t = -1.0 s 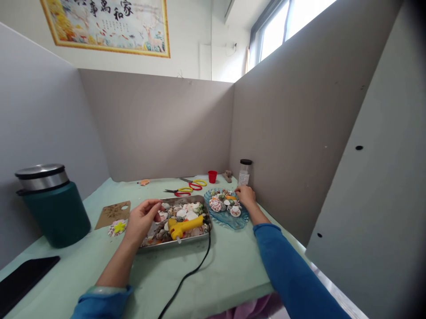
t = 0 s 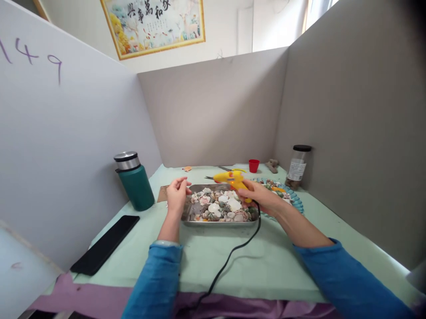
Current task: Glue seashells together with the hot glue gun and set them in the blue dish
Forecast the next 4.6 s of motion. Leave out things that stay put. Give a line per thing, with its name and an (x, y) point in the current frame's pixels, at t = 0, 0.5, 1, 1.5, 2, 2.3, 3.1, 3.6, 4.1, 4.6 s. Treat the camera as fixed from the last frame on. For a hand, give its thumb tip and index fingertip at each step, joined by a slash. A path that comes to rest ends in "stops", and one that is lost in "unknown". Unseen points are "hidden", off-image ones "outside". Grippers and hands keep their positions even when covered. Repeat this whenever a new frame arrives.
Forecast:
yellow hot glue gun: (234, 181) (243, 182) (242, 184) (242, 178) (239, 181) (239, 180) (244, 178) (236, 188) (235, 193) (231, 197)
small seashell: hidden hidden hidden (222, 196) (224, 197) (226, 198) (225, 193) (214, 186) (208, 185) (210, 184)
left hand: (187, 180)/(188, 179) (198, 200)/(203, 202) (207, 202)/(209, 203) (223, 197)/(221, 193) (227, 199)/(226, 196) (227, 200)/(227, 196) (225, 194)/(223, 193) (215, 186)/(212, 186) (210, 183)/(206, 185) (210, 184)/(207, 185)
right hand: (235, 192)/(231, 189) (235, 192)/(231, 190) (233, 193)/(230, 191) (229, 188)/(228, 181) (227, 194)/(226, 185) (227, 194)/(226, 185) (231, 188)/(231, 181) (230, 197)/(227, 192) (230, 201)/(231, 199) (227, 203)/(228, 203)

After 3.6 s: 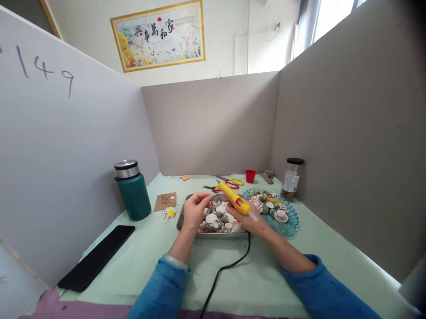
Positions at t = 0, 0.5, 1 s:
yellow hot glue gun: (234, 198) (233, 204) (229, 208)
right hand: (228, 208)/(225, 202) (228, 211)/(229, 210) (225, 214)/(226, 214)

